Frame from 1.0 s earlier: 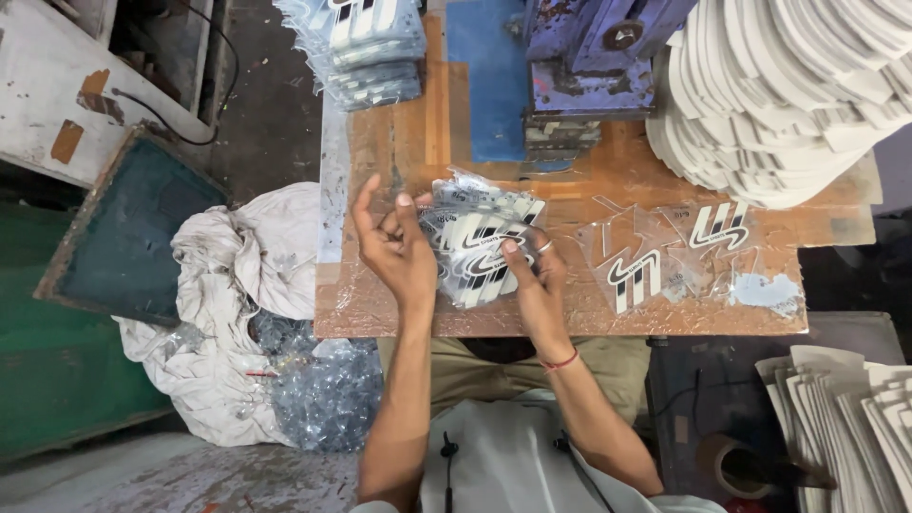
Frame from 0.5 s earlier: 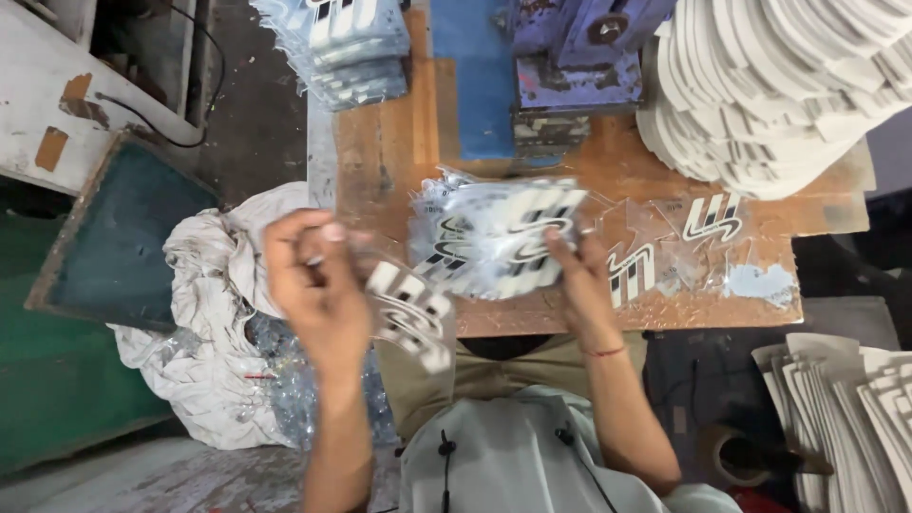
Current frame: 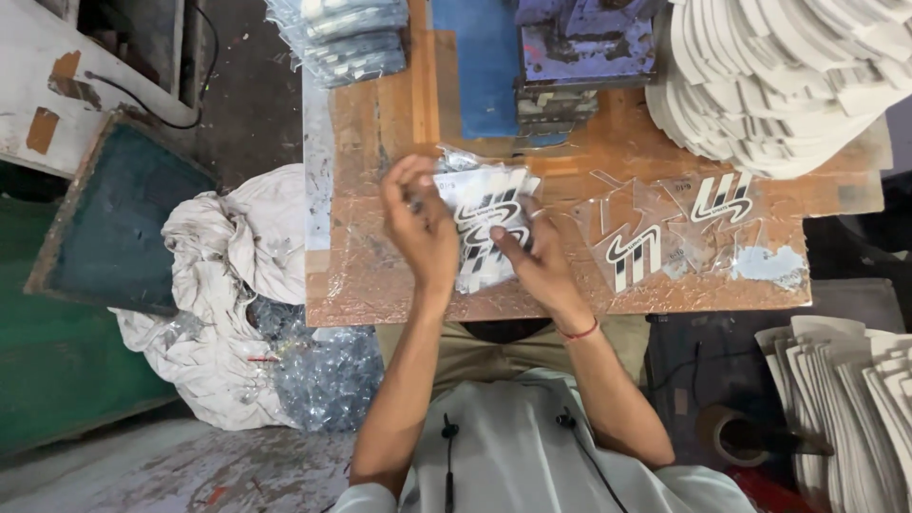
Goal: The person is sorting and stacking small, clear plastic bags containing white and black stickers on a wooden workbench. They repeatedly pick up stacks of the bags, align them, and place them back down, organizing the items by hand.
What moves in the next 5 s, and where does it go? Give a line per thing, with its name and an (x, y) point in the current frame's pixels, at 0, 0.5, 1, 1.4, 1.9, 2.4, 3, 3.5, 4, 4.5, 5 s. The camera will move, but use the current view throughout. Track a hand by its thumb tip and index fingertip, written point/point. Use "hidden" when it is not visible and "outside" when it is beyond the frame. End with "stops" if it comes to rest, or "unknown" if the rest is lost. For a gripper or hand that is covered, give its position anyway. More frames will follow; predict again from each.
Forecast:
stack of clear sticker bags: (487, 221) (465, 208) (457, 178) outside hidden hidden hidden outside stops
stack of clear sticker bags: (451, 242) (451, 242) (451, 242) (451, 242) (442, 213) (479, 218) (476, 224) (476, 230) (466, 244) (460, 239) (468, 206)
left hand: (423, 179)/(410, 161) (456, 206)/(424, 176) (451, 189)/(427, 158) (347, 162)/(283, 121) (463, 260)/(423, 213) (477, 265)/(437, 221) (455, 245)/(385, 196) (452, 228)/(431, 208) (457, 249)/(433, 230) (455, 247)/(408, 208) (459, 225)/(437, 196)
right hand: (494, 230)/(503, 203) (490, 220)/(499, 191) (493, 198)/(509, 166) outside (511, 243)/(537, 229) (520, 233)/(550, 191) (504, 239)/(504, 226) (511, 217)/(512, 198) (475, 267)/(482, 233) (483, 247)/(496, 215) (496, 223)/(500, 199)

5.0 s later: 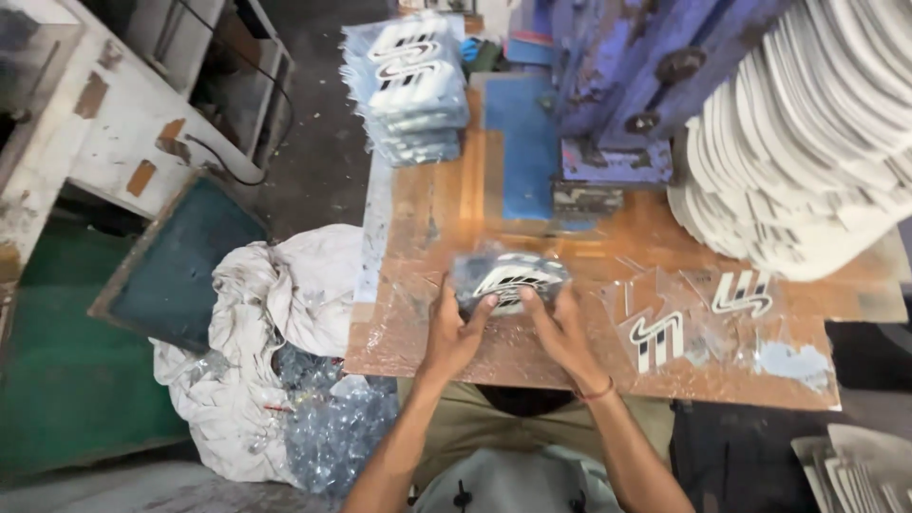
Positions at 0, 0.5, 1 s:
stack of clear sticker bags: (510, 281) (393, 35) (414, 59)
left hand: (491, 293)/(473, 264) (384, 41)/(331, 28) (416, 143)/(395, 25)
right hand: (525, 293)/(530, 271) (588, 336)/(598, 307) (607, 331)/(608, 298)

